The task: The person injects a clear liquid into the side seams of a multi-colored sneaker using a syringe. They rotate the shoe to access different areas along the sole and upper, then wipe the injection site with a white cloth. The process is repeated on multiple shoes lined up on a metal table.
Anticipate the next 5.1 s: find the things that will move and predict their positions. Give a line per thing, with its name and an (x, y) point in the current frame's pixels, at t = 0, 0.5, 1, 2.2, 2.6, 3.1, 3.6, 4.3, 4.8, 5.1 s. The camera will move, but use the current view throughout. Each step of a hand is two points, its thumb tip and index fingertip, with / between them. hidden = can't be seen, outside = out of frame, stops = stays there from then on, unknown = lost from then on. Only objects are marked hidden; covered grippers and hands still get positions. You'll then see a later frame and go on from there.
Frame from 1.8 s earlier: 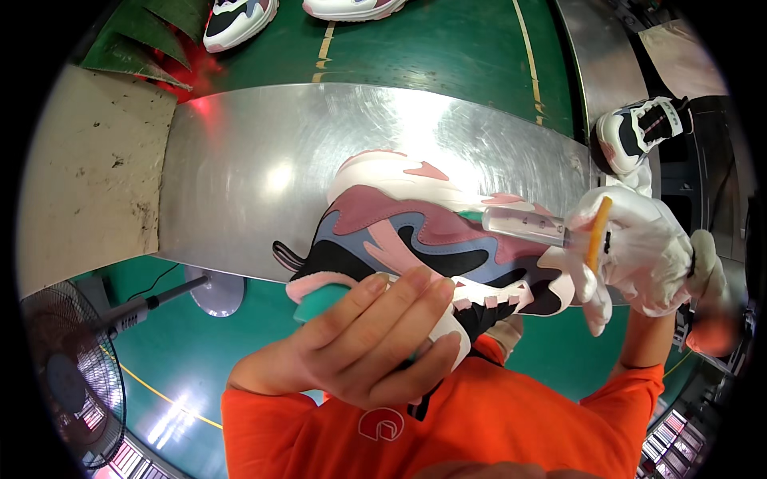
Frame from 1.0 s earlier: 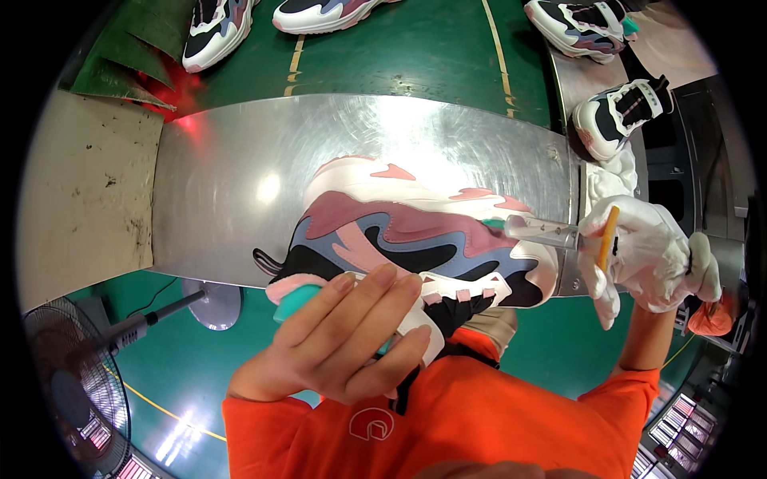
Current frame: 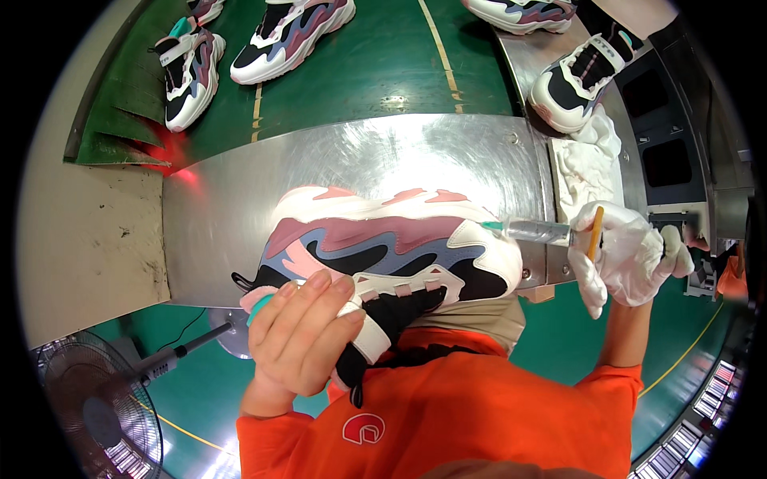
left hand: (343, 317)/(348, 313) (366, 342)/(357, 334) (390, 339)/(366, 331) (402, 298)/(381, 250) (390, 265)/(366, 209) (431, 291)/(419, 147) (511, 237)/(502, 194) (504, 148)/(491, 68) (500, 145)/(491, 67) (421, 111)/(414, 48)
right hand: (711, 264)/(567, 223) (663, 307)/(570, 244) (642, 347)/(614, 327) (516, 411)/(530, 309) (477, 376)/(492, 310) (488, 383)/(511, 307) (543, 307)/(577, 239) (733, 309)/(644, 185) (734, 278)/(655, 164) (694, 201)/(592, 125)

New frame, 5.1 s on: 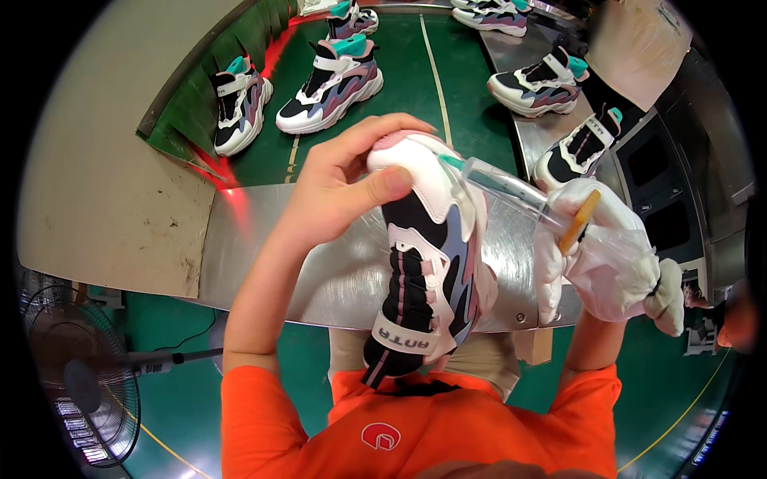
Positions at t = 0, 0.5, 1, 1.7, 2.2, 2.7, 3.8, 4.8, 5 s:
left hand: (415, 175)/(421, 129) (355, 183)/(366, 153) (355, 180)/(366, 156) (357, 173)/(371, 156) (337, 166)/(352, 173) (359, 158)/(384, 176) (339, 304)/(336, 301) (379, 351)/(380, 348) (397, 363)/(388, 354)
right hand: (624, 227)/(545, 186) (553, 240)/(497, 220) (595, 299)/(506, 265) (618, 330)/(549, 289) (609, 317)/(559, 290) (587, 316)/(549, 293) (593, 358)/(542, 292) (560, 375)/(531, 301) (559, 379)/(533, 302)

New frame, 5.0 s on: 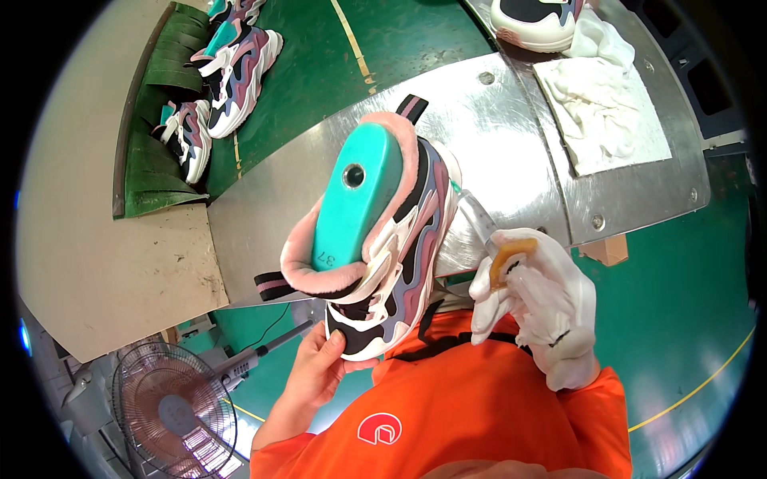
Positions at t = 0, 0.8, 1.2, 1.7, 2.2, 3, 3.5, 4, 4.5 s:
left hand: (336, 330)/(356, 313) (381, 351)/(400, 324) (300, 288)/(309, 271) (325, 225)/(291, 166) (277, 254)/(266, 194) (310, 287)/(243, 219) (332, 312)/(249, 230) (306, 278)/(236, 229) (309, 279)/(234, 209)
right hand: (522, 378)/(489, 233) (513, 398)/(494, 254) (522, 382)/(548, 237) (515, 324)/(583, 193) (596, 436)/(549, 233) (527, 467)/(490, 322) (515, 389)/(580, 114) (460, 298)/(573, 63) (439, 163)/(364, 28)

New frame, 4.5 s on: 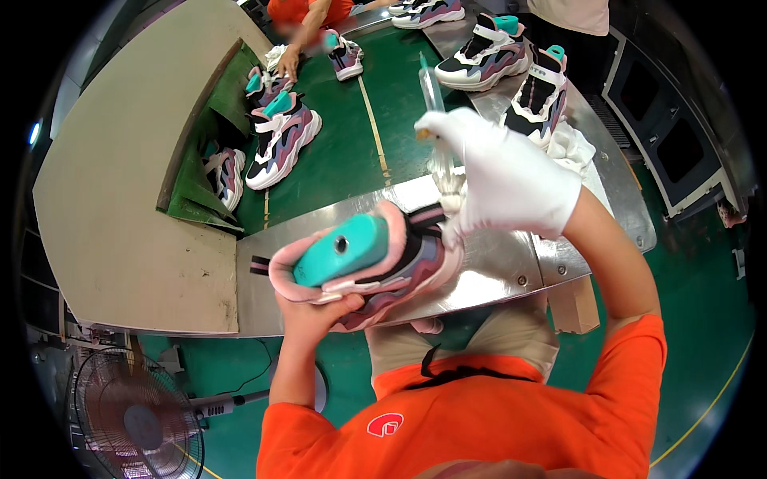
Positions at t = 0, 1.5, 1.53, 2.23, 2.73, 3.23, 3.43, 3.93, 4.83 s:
left hand: (359, 294)/(297, 235) (382, 214)/(344, 156) (382, 212)/(343, 155) (416, 236)/(388, 197) (416, 238)/(382, 195) (422, 237)/(387, 193) (425, 235)/(391, 193) (420, 221)/(395, 187) (450, 74)/(431, 80)
right hand: (459, 221)/(432, 134) (483, 141)/(493, 74) (489, 143)/(503, 76) (566, 325)/(536, 260) (543, 303)/(512, 252) (540, 351)/(510, 259) (533, 354)/(512, 264) (581, 326)/(568, 231) (520, 289)/(574, 239)

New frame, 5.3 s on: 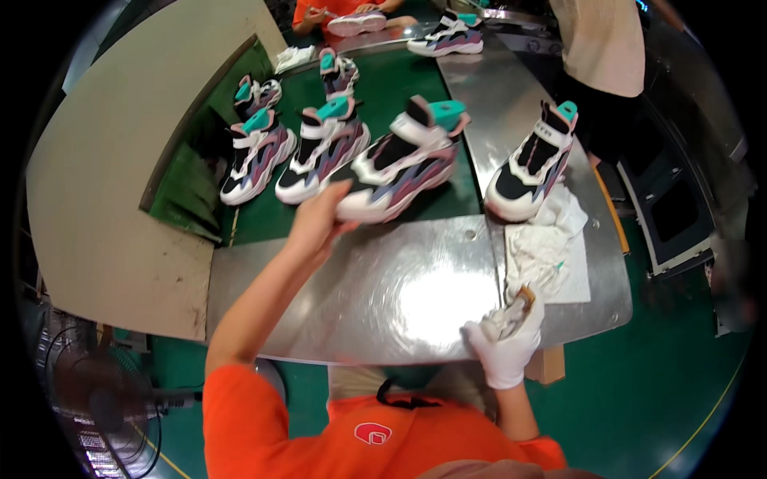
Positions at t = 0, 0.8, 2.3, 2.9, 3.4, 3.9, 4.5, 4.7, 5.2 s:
left hand: (352, 180)/(362, 190) (361, 284)/(389, 230) (338, 384)/(337, 383) (343, 385)/(337, 383) (339, 382)/(337, 377) (336, 377)/(335, 379) (334, 375)/(333, 373) (333, 373)/(335, 372) (339, 372)/(342, 370)
right hand: (477, 322)/(535, 284) (519, 345)/(546, 291) (401, 286)/(404, 295) (408, 348)/(390, 301) (419, 294)/(412, 294) (506, 325)/(461, 305) (542, 344)/(485, 307) (560, 342)/(487, 305) (624, 356)/(511, 316)

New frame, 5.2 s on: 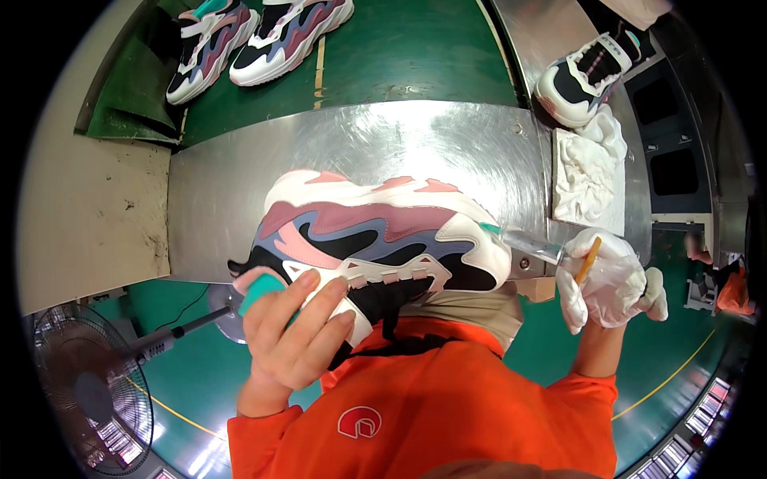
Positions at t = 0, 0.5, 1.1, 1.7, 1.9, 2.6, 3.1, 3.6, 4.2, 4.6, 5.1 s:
left hand: (336, 312)/(344, 312) (371, 322)/(367, 324) (376, 316)/(369, 321) (373, 279)/(373, 236) (373, 252)/(361, 190) (395, 257)/(392, 143) (499, 230)/(487, 195) (399, 182)/(412, 65) (489, 109)/(482, 34) (430, 90)/(439, 21) (303, 78)/(329, 45)
right hand: (672, 323)/(563, 246) (650, 336)/(570, 256) (621, 374)/(579, 290) (520, 403)/(523, 343) (492, 381)/(510, 300) (458, 372)/(476, 296) (520, 353)/(569, 258) (657, 297)/(603, 227) (721, 390)/(698, 163) (731, 253)/(641, 140) (650, 177)/(569, 118)

